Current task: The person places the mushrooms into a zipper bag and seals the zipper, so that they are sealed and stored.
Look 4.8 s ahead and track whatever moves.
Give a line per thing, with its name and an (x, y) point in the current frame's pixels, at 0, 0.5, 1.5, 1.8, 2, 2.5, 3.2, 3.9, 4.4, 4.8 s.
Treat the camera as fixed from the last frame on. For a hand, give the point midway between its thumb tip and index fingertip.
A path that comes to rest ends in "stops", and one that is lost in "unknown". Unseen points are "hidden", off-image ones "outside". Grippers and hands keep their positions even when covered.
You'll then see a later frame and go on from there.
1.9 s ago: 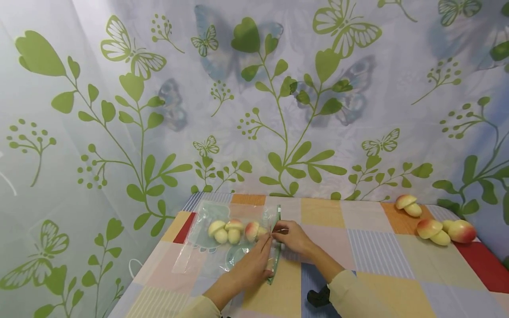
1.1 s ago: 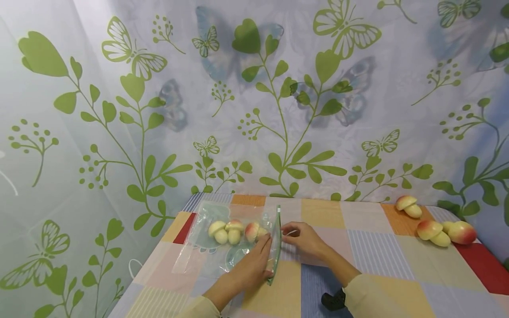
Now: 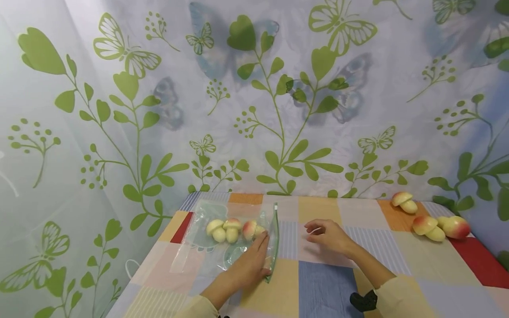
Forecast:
right hand: (310, 233) (330, 230) (361, 232) (369, 232) (376, 231) (392, 227) (421, 224) (443, 224) (446, 229) (445, 232)

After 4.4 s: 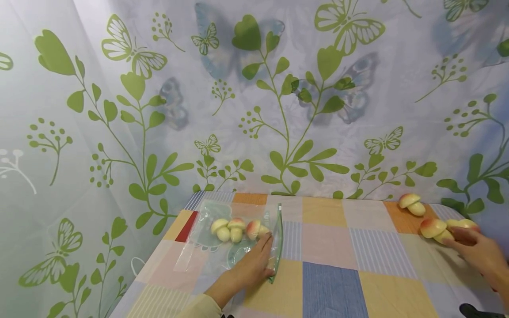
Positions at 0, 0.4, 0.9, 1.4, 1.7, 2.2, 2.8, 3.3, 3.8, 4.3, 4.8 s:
red and cream toy mushroom: (436, 231) (435, 232) (434, 235) (429, 231) (421, 229) (406, 228) (390, 227) (375, 229) (360, 229) (350, 230) (339, 232)
right hand: (455, 233) (454, 236) (449, 240) (441, 234) (434, 231) (417, 231) (401, 231) (386, 232) (371, 232) (360, 233) (349, 234)

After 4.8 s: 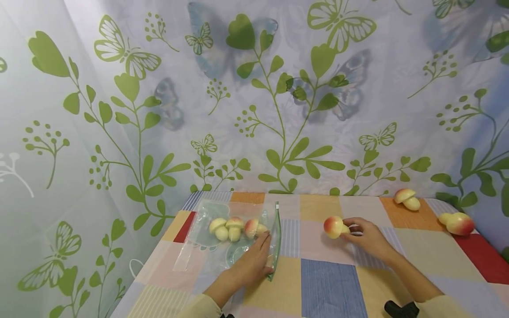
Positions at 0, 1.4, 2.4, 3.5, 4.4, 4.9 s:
red and cream toy mushroom: (336, 228) (305, 229) (278, 232) (268, 230) (256, 233) (254, 234)
right hand: (346, 230) (314, 232) (284, 234) (279, 231) (275, 232) (277, 227)

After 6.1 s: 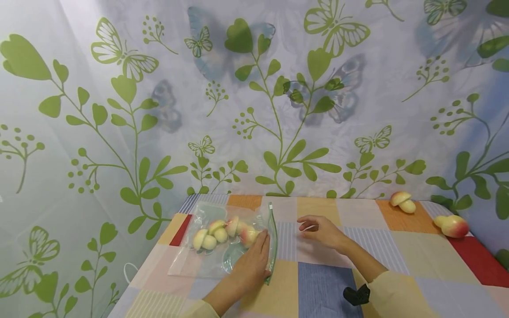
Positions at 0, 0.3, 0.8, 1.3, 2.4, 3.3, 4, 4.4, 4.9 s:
right hand: (303, 228) (314, 228) (322, 227) (333, 226) (372, 223) (417, 211) (454, 209) (462, 215) (465, 227)

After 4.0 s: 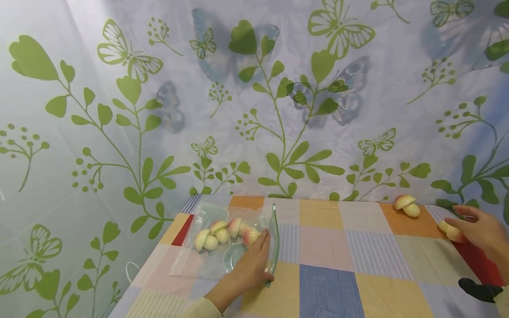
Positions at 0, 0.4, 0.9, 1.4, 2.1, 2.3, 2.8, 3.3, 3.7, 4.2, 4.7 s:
red and cream toy mushroom: (453, 230) (453, 230) (456, 229) (452, 227) (432, 218) (428, 217) (420, 217) (401, 221) (388, 221) (374, 225) (361, 227)
right hand: (459, 213) (468, 219) (471, 231) (466, 228) (442, 217) (436, 216) (421, 217) (409, 221) (396, 223) (380, 226) (367, 228)

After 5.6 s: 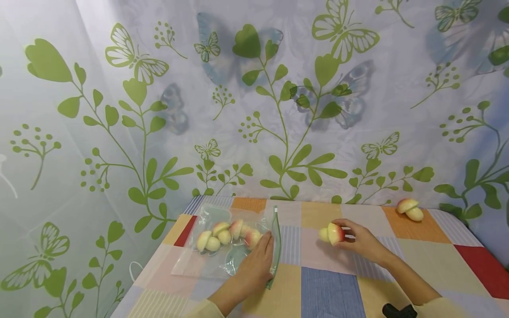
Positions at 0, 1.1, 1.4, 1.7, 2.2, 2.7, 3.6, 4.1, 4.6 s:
red and cream toy mushroom: (332, 234) (300, 235) (288, 238) (281, 240) (276, 240) (273, 240) (260, 242) (252, 245) (251, 245)
right hand: (338, 235) (306, 236) (294, 239) (284, 242) (280, 242) (276, 242) (271, 243) (269, 243) (281, 240)

